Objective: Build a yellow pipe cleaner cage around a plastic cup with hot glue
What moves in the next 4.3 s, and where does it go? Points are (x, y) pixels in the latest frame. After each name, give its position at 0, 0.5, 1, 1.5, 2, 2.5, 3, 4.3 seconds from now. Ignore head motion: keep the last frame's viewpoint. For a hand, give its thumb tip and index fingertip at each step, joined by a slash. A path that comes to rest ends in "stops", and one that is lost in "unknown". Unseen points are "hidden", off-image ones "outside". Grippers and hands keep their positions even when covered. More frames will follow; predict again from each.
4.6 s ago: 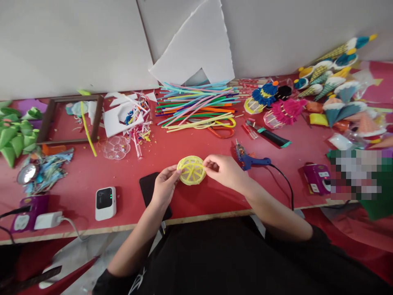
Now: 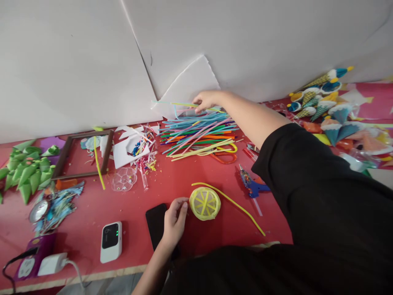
bunch of light blue and green pipe cleaners: (193, 106) (194, 106) (187, 98) (191, 122) (191, 122) hidden hidden hidden
right hand: (192, 116)/(192, 110) (191, 112)/(193, 109) (188, 106)/(185, 99) (192, 113)/(190, 112) (194, 124)/(194, 119) (196, 135)/(194, 129) unknown

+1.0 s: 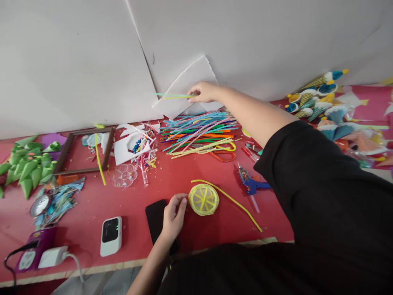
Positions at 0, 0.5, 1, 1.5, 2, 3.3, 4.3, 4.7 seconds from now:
straight yellow pipe cleaner: hidden hidden hidden (195, 129) hidden (201, 130) (211, 179) (212, 179)
bunch of light blue and green pipe cleaners: (187, 97) (191, 120) (191, 120) hidden hidden hidden hidden hidden
left hand: (186, 199)/(188, 198) (186, 199)/(188, 198) (186, 199)/(188, 198) (186, 199)/(188, 198) (186, 199)/(188, 199) (188, 199)/(188, 198) (192, 197)/(190, 196) (200, 198)/(194, 193)
right hand: (188, 104)/(185, 98) (192, 112)/(190, 111) (194, 123)/(194, 118) (196, 134)/(194, 127) unknown

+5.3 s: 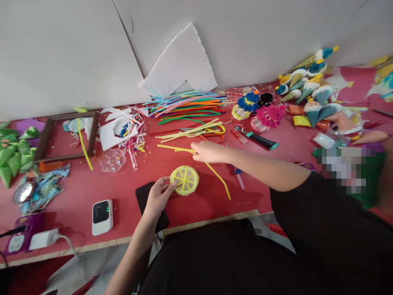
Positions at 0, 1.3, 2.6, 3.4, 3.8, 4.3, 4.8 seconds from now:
yellow pipe cleaner cage with plastic cup: (184, 180) (196, 176) (192, 180) (178, 164) (178, 163) (179, 171) (177, 168)
curved yellow pipe cleaner: (209, 165) (205, 142) (208, 145) stops
straight yellow pipe cleaner: (192, 151) (200, 139) (198, 148) stops
blue hot glue gun: (237, 170) (237, 170) (237, 170) (248, 146) (239, 160) (225, 181) (231, 174)
left hand: (178, 182)/(174, 180) (193, 173)/(187, 170) (190, 177)/(185, 159) (164, 160)/(177, 155) (164, 157)/(178, 152) (160, 171)/(182, 161) (156, 160)/(180, 154)
right hand: (193, 159)/(194, 154) (204, 138)/(197, 140) (198, 173)/(195, 165) (252, 155)/(252, 141) unknown

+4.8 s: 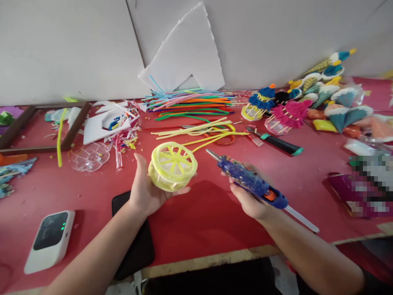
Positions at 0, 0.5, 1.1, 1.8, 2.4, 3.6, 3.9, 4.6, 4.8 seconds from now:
yellow pipe cleaner cage with plastic cup: (173, 166) (175, 166) (188, 182) (189, 184) (186, 180) (191, 185) stops
blue hot glue gun: (251, 180) (251, 169) (235, 196) (234, 200) (230, 179) (233, 198) (236, 197) (241, 191) (239, 197)
left hand: (143, 153)/(178, 151) (153, 154)/(174, 151) (169, 162)/(182, 155) (173, 162)/(186, 158) (169, 161)/(184, 157) (176, 164)/(189, 158) stops
right hand: (231, 180)/(230, 181) (231, 177)/(228, 177) (224, 194)/(225, 196) (227, 197)/(228, 200) (228, 197)/(221, 194) (227, 198)/(224, 196) (230, 195)/(231, 197) (234, 189)/(237, 194) (231, 194)/(228, 193)

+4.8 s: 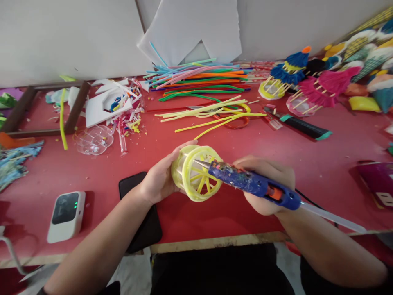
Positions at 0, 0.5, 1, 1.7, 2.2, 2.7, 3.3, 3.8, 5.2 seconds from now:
yellow pipe cleaner cage with plastic cup: (197, 172) (198, 172) (198, 172) (197, 170) (196, 169) (193, 164) (189, 156) (184, 152) (178, 148)
blue hot glue gun: (252, 184) (249, 188) (248, 190) (248, 195) (250, 196) (251, 197) (247, 196) (252, 193) (258, 183)
left hand: (181, 148)/(196, 143) (182, 148)/(197, 143) (181, 148)/(196, 143) (180, 148)/(193, 142) (178, 147)/(191, 141) (174, 143)/(188, 136) (166, 141)/(175, 127) (156, 141)/(161, 120) (152, 138)/(158, 118)
right hand: (241, 180)/(239, 179) (241, 184)/(243, 187) (239, 185)/(237, 186) (242, 192)/(243, 194) unknown

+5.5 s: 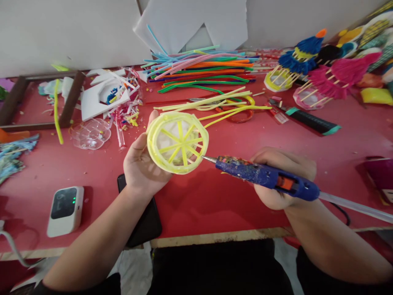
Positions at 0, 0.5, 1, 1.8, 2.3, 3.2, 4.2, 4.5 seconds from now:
yellow pipe cleaner cage with plastic cup: (177, 143) (178, 143) (179, 145) (182, 147) (186, 150) (191, 155) (197, 160) (197, 160)
blue hot glue gun: (265, 176) (268, 169) (270, 167) (271, 166) (274, 165) (275, 167) (276, 174) (273, 178)
left hand: (153, 129)/(161, 110) (151, 130)/(161, 111) (152, 131)/(161, 113) (155, 133)/(162, 115) (160, 136)/(168, 119) (166, 138)/(179, 121) (175, 140)/(185, 124) (178, 141)/(190, 127)
right hand: (257, 170)/(263, 179) (257, 168)/(265, 177) (260, 164)/(257, 167) (261, 166)/(259, 169) (262, 166)/(260, 168) (260, 165)/(256, 159) (260, 169)/(258, 174) (258, 171)/(256, 177)

